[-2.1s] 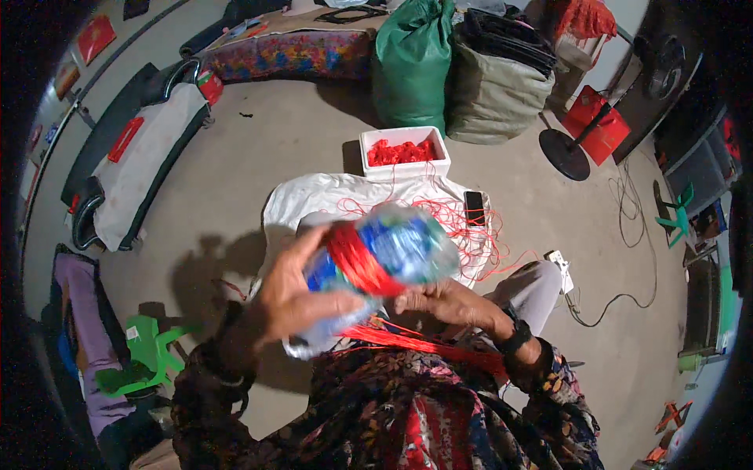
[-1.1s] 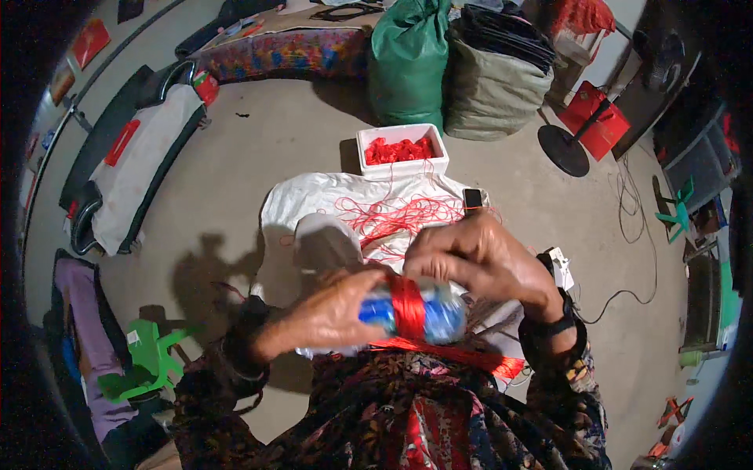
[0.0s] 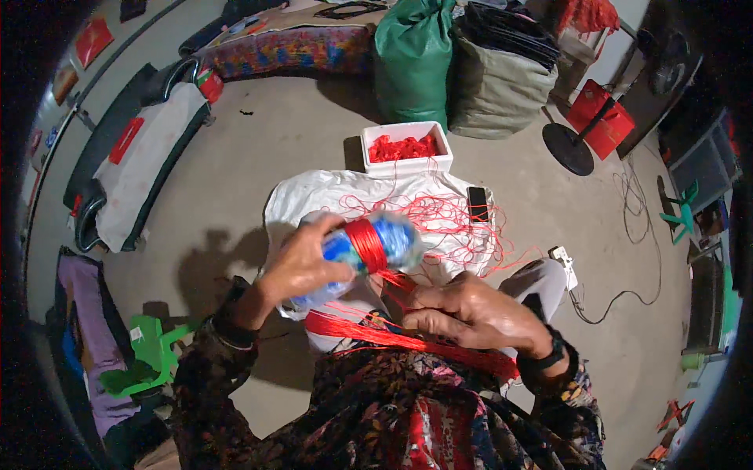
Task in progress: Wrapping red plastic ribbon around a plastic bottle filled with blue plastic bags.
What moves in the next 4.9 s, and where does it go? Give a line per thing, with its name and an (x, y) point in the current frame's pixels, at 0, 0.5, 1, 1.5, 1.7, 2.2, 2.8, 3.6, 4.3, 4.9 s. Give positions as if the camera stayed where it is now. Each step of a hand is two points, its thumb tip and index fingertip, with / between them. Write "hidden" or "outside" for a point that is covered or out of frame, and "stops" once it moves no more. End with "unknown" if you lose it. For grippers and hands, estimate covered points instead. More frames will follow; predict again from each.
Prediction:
plastic bottle filled with blue bags: (358, 253) (358, 238) (388, 274) (414, 310) (355, 251) (366, 250) (360, 250) (407, 318) (415, 318) (378, 287)
red plastic ribbon: (367, 246) (360, 230) (382, 270) (402, 308) (359, 244) (367, 248) (364, 245) (406, 310) (415, 315) (390, 277)
left hand: (353, 283)/(351, 233) (353, 274)/(349, 218) (367, 309)/(372, 233) (376, 336)/(385, 252) (347, 281)/(341, 226) (350, 285)/(355, 221) (349, 285)/(354, 228) (381, 342)/(397, 284) (394, 350)/(408, 282) (373, 308)/(381, 254)
right hand: (413, 323)/(412, 321) (402, 315)/(401, 312) (412, 293)/(406, 295) (413, 278)/(403, 271) (403, 317)/(399, 316) (405, 307)/(397, 303) (402, 310)/(398, 300) (414, 247)/(419, 258) (417, 257)/(414, 266) (428, 285)/(423, 289)

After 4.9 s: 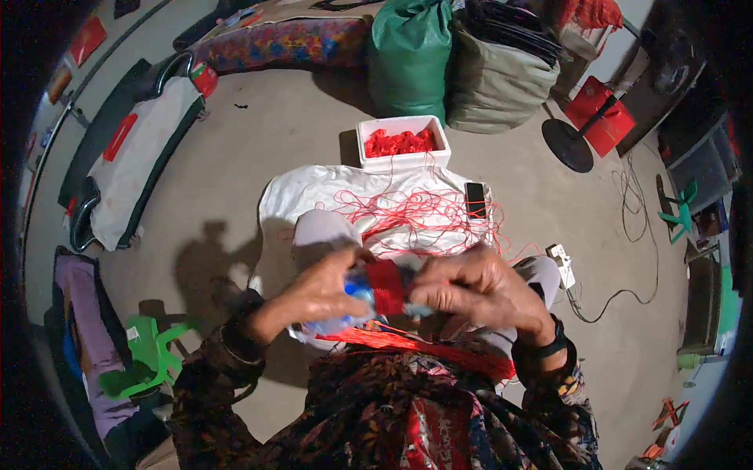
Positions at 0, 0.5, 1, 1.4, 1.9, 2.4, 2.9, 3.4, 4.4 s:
plastic bottle filled with blue bags: (374, 291) (366, 251) (409, 313) (370, 285) (348, 243) (348, 252) (404, 323) (350, 246) (405, 315)
red plastic ribbon: (386, 287) (367, 246) (399, 310) (385, 280) (351, 231) (352, 245) (403, 324) (352, 238) (397, 313)
left hand: (368, 313)/(377, 258) (356, 279)/(359, 225) (381, 350)/(391, 263) (369, 301)/(368, 256) (340, 262)/(343, 226) (343, 273)/(346, 235) (378, 334)/(390, 286) (343, 268)/(347, 223) (376, 346)/(395, 272)
right hand: (424, 296)/(419, 299) (400, 327)/(400, 324) (420, 300)/(408, 289) (423, 309)/(422, 309) (394, 303)/(403, 311) (410, 334)/(411, 330) (399, 295)/(403, 295) (401, 326)/(398, 321) (415, 271)/(404, 275)

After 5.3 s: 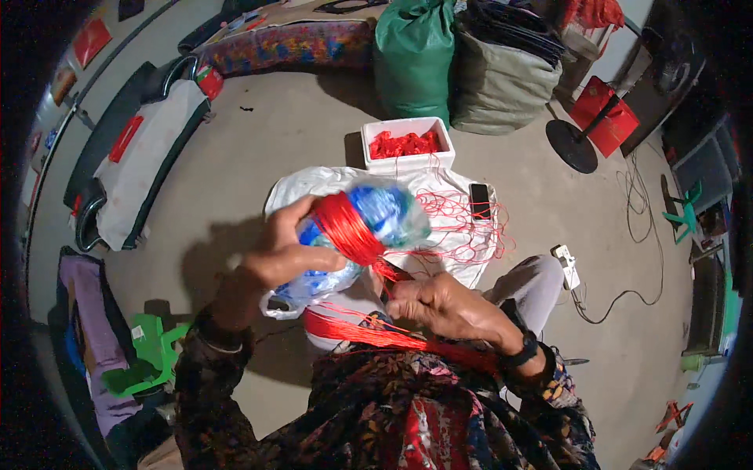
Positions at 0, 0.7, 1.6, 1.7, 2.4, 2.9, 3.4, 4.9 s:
plastic bottle filled with blue bags: (349, 239) (352, 249) (320, 221) (323, 222) (357, 249) (353, 252) (391, 324) (365, 274)
red plastic ribbon: (348, 229) (350, 243) (328, 206) (331, 208) (359, 247) (351, 236) (380, 317) (371, 273)
left hand: (338, 269)/(334, 211) (333, 286)/(337, 231) (309, 273)/(312, 213) (312, 268)/(316, 212) (346, 278)/(345, 227) (334, 288)/(341, 216) (357, 358)/(381, 276) (358, 301)/(370, 245)
right hand: (394, 321)/(393, 312) (403, 297)/(404, 303) (418, 287)/(412, 297) (424, 288)/(416, 298) (435, 343)/(427, 338) (405, 315)/(401, 313) (408, 295)/(403, 296) (414, 327)/(411, 321)

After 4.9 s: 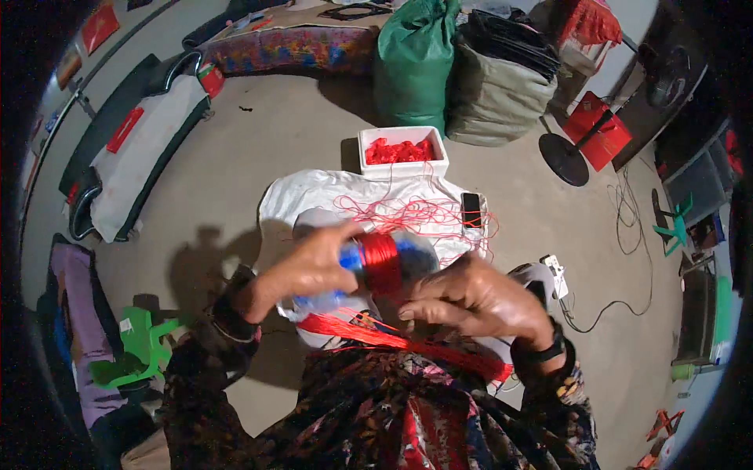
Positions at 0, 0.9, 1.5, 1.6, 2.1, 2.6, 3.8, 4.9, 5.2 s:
plastic bottle filled with blue bags: (372, 266) (420, 334) (423, 343) (420, 333) (390, 269) (398, 284) (432, 331) (425, 307) (381, 215)
red plastic ribbon: (381, 261) (420, 331) (425, 341) (420, 330) (400, 264) (385, 281) (436, 328) (434, 301) (384, 207)
left hand: (364, 290)/(379, 239) (390, 351)/(409, 286) (394, 356)/(409, 297) (395, 359)/(420, 284) (377, 290)/(386, 239) (367, 315)/(393, 242) (391, 340)/(415, 276) (391, 320)/(413, 261) (377, 244)/(379, 195)
right hand: (418, 314)/(414, 309) (423, 264)/(419, 271) (428, 282)/(424, 285) (425, 280)/(415, 286) (435, 326)/(426, 313) (420, 293)/(413, 296) (451, 269)/(441, 271) (466, 242)/(457, 242) (420, 307)/(415, 304)

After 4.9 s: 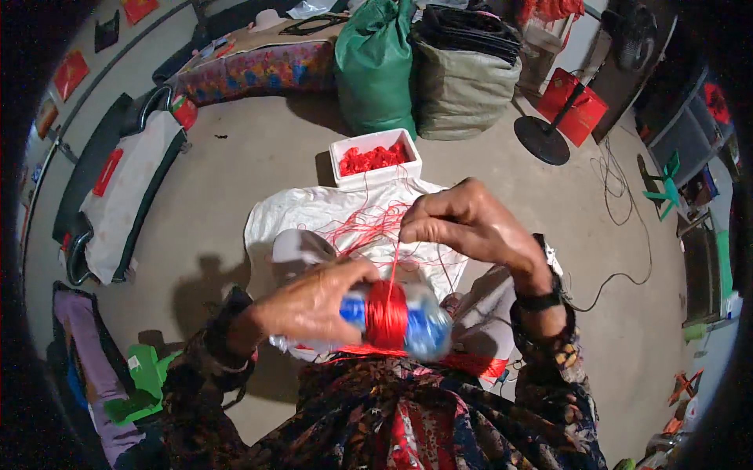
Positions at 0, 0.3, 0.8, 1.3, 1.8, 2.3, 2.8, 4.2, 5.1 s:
plastic bottle filled with blue bags: (388, 317) (328, 234) (337, 236) (347, 249) (360, 265) (362, 291) (376, 318) (353, 253) (405, 331)
red plastic ribbon: (387, 314) (331, 226) (337, 226) (343, 247) (350, 267) (355, 291) (378, 317) (354, 246) (390, 328)
left hand: (356, 335)/(371, 273) (326, 265)/(327, 213) (321, 266)/(330, 207) (329, 284)/(336, 226) (338, 295)/(355, 230) (333, 314)/(356, 250) (350, 346)/(373, 284) (346, 279)/(346, 223) (369, 352)/(398, 287)
right hand: (410, 250)/(404, 250) (382, 319)/(379, 315) (383, 306)/(382, 305) (378, 291)/(373, 293) (382, 285)/(380, 287) (386, 278)/(382, 282) (395, 270)/(399, 281) (382, 315)/(383, 316) (419, 277)/(409, 284)

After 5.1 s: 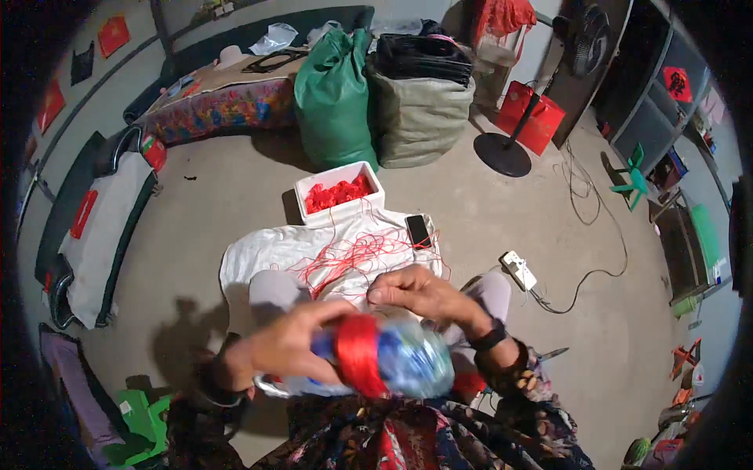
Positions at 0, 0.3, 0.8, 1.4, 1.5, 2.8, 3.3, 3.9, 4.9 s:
plastic bottle filled with blue bags: (372, 356) (299, 293) (333, 300) (314, 232) (318, 240) (338, 197) (420, 194) (424, 197) (379, 243)
red plastic ribbon: (360, 355) (306, 287) (293, 302) (312, 230) (326, 233) (410, 259) (445, 256) (458, 260) (390, 236)
left hand: (342, 377)/(362, 318) (290, 307)/(299, 268) (310, 321)/(305, 263) (309, 246)/(315, 210) (316, 256)/(311, 218) (437, 265)/(447, 229) (483, 278)/(498, 250) (478, 277)/(493, 249) (368, 255)/(380, 224)
right hand: (380, 307)/(373, 314) (371, 354)/(374, 355) (370, 312)/(367, 321) (392, 315)/(387, 315) (385, 321)/(386, 320) (427, 272)/(422, 276) (453, 293)/(451, 297) (444, 307)/(437, 310) (432, 349)/(434, 341)

